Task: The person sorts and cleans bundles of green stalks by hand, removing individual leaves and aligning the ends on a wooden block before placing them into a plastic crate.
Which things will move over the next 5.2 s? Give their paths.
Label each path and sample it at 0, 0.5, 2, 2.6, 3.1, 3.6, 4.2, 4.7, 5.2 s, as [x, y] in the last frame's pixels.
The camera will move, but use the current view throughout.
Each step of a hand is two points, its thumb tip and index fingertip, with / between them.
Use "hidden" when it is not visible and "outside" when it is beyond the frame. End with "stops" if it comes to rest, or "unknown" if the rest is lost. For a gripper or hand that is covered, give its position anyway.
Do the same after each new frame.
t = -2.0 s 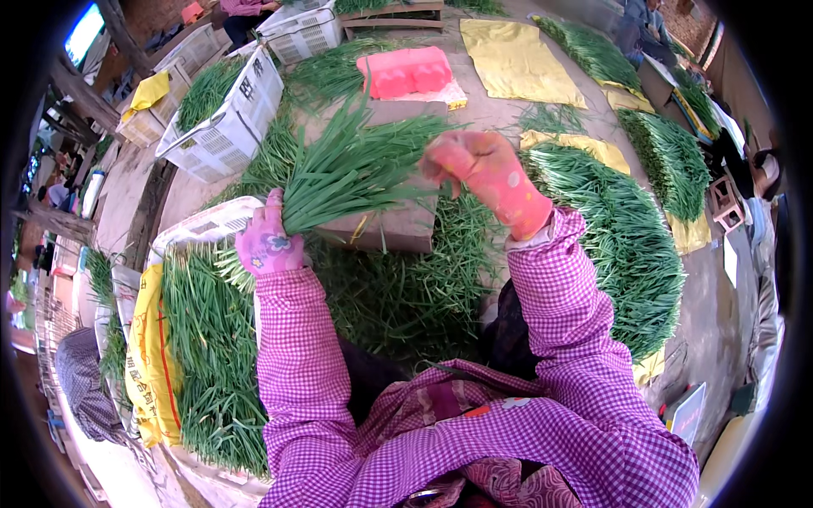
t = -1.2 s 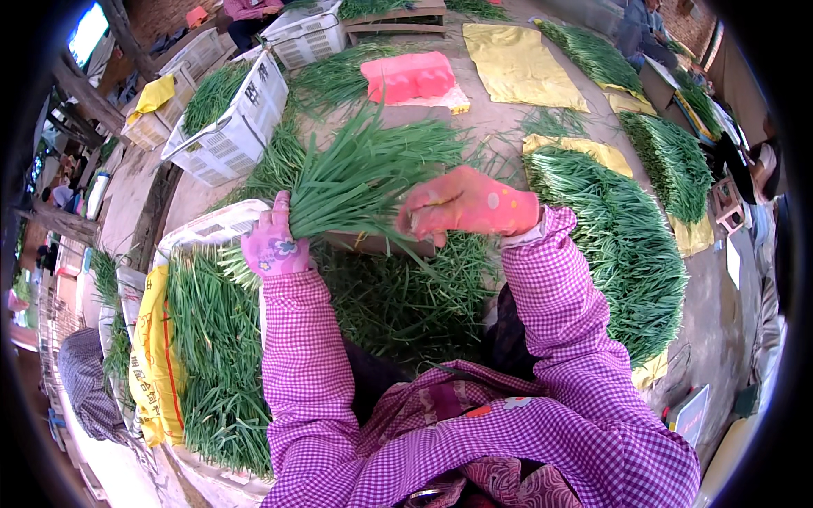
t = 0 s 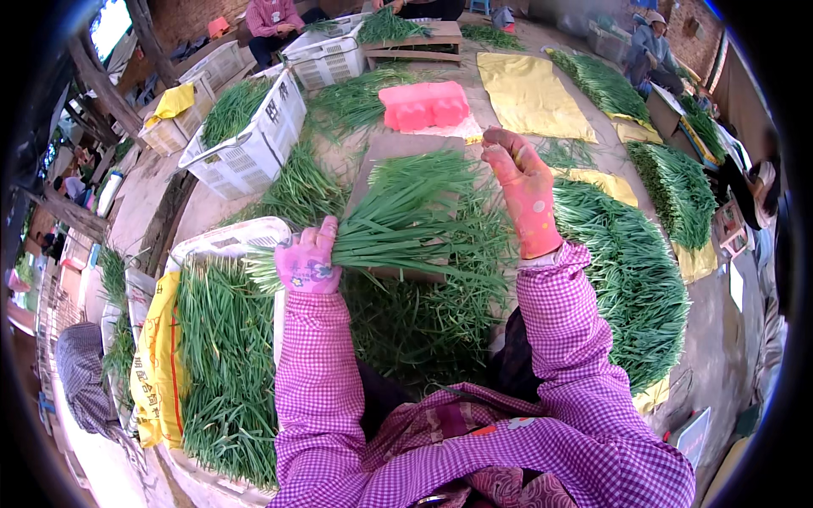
bunch of green chives: [366, 239] [358, 265] [673, 328] hidden hidden hidden hidden hidden hidden
left hand: [334, 248]/[332, 219] [378, 278]/[374, 251] [321, 263]/[326, 248] [327, 265]/[333, 253] [351, 279]/[357, 267] [369, 299]/[373, 288] [352, 304]/[357, 295] stops
right hand: [483, 152]/[484, 138] [385, 289]/[385, 224] [665, 330]/[670, 346] [602, 376]/[616, 358] [579, 372]/[575, 365] [613, 342]/[611, 337] [644, 336]/[642, 333] [641, 330]/[641, 337] [647, 333]/[647, 336]

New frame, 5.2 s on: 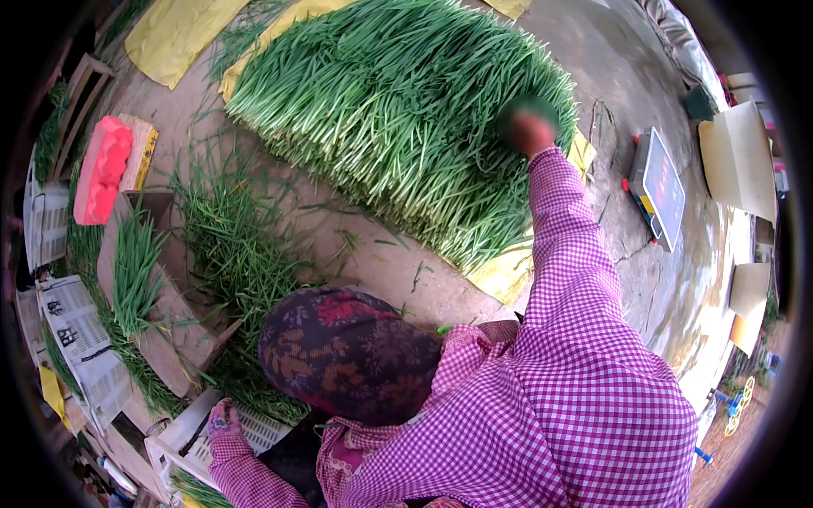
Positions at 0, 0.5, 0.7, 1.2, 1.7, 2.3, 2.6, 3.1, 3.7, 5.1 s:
bunch of green chives: [136, 271] [136, 271] [136, 271] [136, 271] [136, 271] [135, 277] [146, 245] [155, 260] [163, 326] [123, 369]
left hand: [232, 410]/[228, 399] [230, 403]/[226, 393] [233, 412]/[228, 401] [237, 410]/[231, 401] [241, 405]/[232, 391] [256, 392]/[240, 369] [242, 396]/[223, 371] [227, 398]/[202, 373] [190, 392]/[162, 374] [165, 398]/[149, 382]
right hand: [514, 113]/[516, 114] [516, 119]/[519, 114] [513, 120]/[512, 111] [509, 116]/[507, 111] [372, 197]/[372, 176] [156, 301]/[116, 297] [144, 274]/[112, 258] [157, 292]/[143, 271] [180, 346]/[158, 347] [109, 422]/[102, 401]

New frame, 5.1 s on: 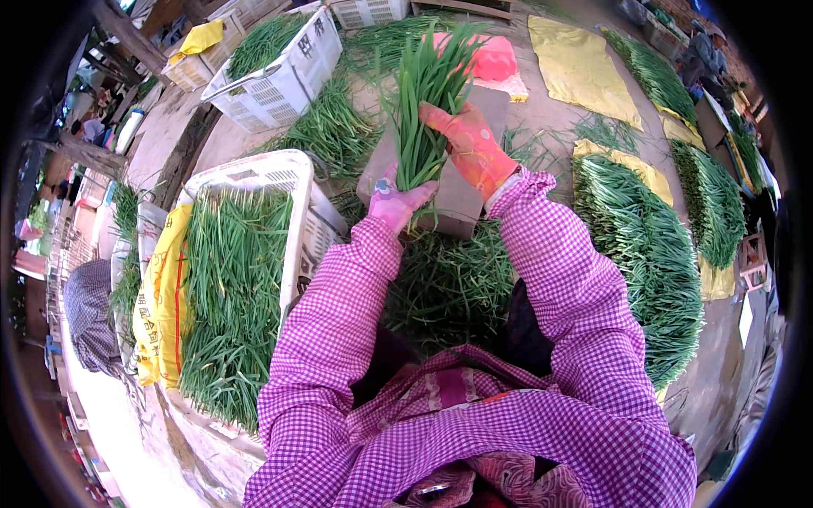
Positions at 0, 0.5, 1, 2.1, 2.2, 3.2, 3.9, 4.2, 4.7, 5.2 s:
bunch of green chives: [426, 127] [421, 138] [373, 139] [316, 172] [317, 169] [321, 168] [331, 156] [320, 159] [316, 158] [326, 156]
left hand: [436, 181]/[416, 158] [435, 168]/[424, 141] [394, 142]/[387, 135] [278, 164]/[278, 150] [279, 165]/[280, 151] [278, 162]/[289, 148] [286, 165]/[302, 151] [275, 171]/[290, 156] [269, 172]/[284, 154] [280, 165]/[299, 146]
right hand: [419, 108]/[417, 100] [414, 154]/[410, 146] [416, 111]/[417, 100] [461, 120]/[453, 119] [448, 136]/[441, 131] [482, 99]/[474, 102] [437, 121]/[428, 118] [431, 151]/[424, 140] [451, 108]/[441, 113] [408, 148]/[404, 144]

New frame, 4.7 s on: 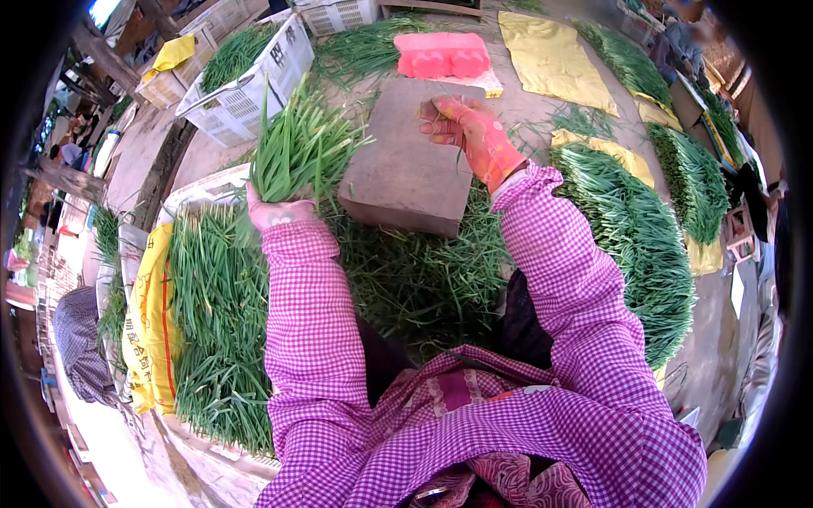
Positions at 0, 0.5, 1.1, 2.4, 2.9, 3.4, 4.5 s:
bunch of green chives: [295, 165] [306, 162] [289, 176] [297, 206] [301, 203] [323, 197] [329, 189]
left hand: [248, 182]/[263, 163] [259, 173]/[278, 154] [233, 181]/[250, 160] [224, 182]/[237, 176] [229, 176]/[240, 174] [282, 156]/[295, 152] [282, 167]/[291, 160]
right hand: [430, 104]/[420, 111] [389, 147]/[384, 144] [487, 74]/[483, 70] [427, 130]/[416, 103] [445, 104]/[430, 105] [383, 175]/[377, 147] [398, 169]/[389, 157]

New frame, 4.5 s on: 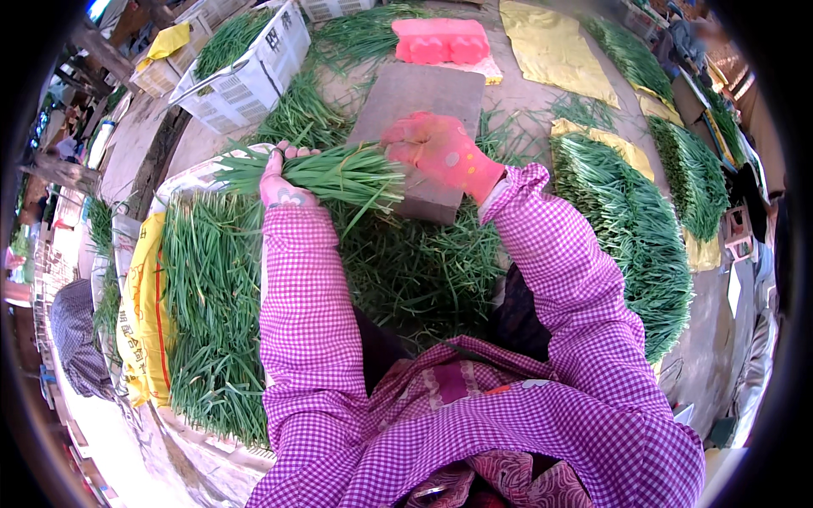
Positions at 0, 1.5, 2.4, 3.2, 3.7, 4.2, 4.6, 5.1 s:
bunch of green chives: [323, 175] [312, 177] [320, 167] [297, 157] [308, 158] [312, 163] [305, 163] [315, 162]
left hand: [274, 152]/[283, 145] [256, 154]/[259, 147] [281, 141]/[283, 135] [254, 170]/[272, 147] [257, 160]/[272, 146] [263, 153]/[277, 142] [255, 158]/[265, 147] [259, 155]/[271, 144]
right hand: [393, 154]/[385, 142] [418, 154]/[418, 150] [392, 150]/[383, 155] [399, 124]/[384, 126] [384, 131]/[378, 119] [377, 152]/[379, 137] [414, 99]/[409, 109] [394, 127]/[399, 125]

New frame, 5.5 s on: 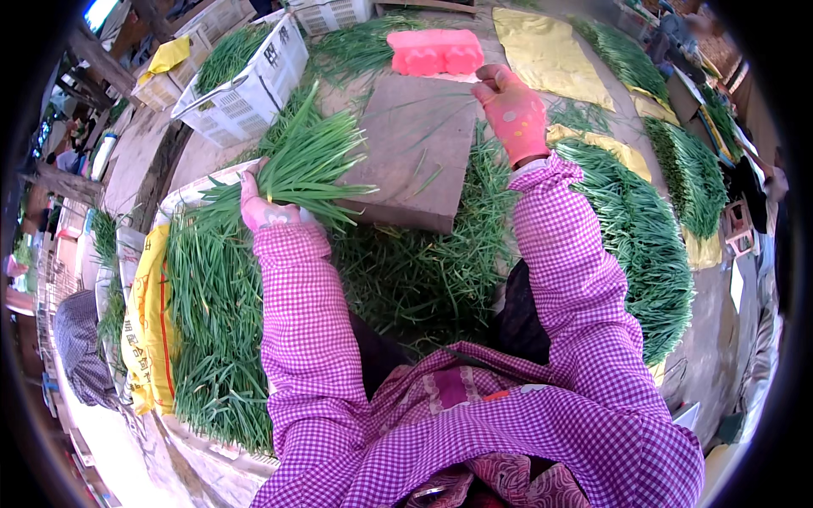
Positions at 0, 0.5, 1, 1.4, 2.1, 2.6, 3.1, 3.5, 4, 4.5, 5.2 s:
bunch of green chives: [297, 173] [303, 179] [304, 187] [332, 196] [331, 195] [319, 192] [317, 195] [306, 188] [310, 189] [321, 191] [320, 186]
left hand: [242, 175]/[262, 160] [247, 168]/[261, 164] [270, 154]/[275, 149] [304, 152]/[315, 142] [293, 153]/[302, 141] [257, 160]/[264, 147] [239, 166]/[245, 151] [229, 173]/[233, 157] [232, 174]/[239, 160] [260, 160]/[270, 152] [263, 166]/[274, 158]
right hand: [467, 90]/[472, 81] [426, 134]/[426, 127] [470, 183]/[477, 178] [399, 149]/[400, 144] [393, 185]/[399, 181] [453, 103]/[442, 109] [406, 149]/[406, 134] [439, 113]/[439, 113] [427, 122]/[424, 126] [455, 102]/[453, 101] [429, 173]/[427, 164]

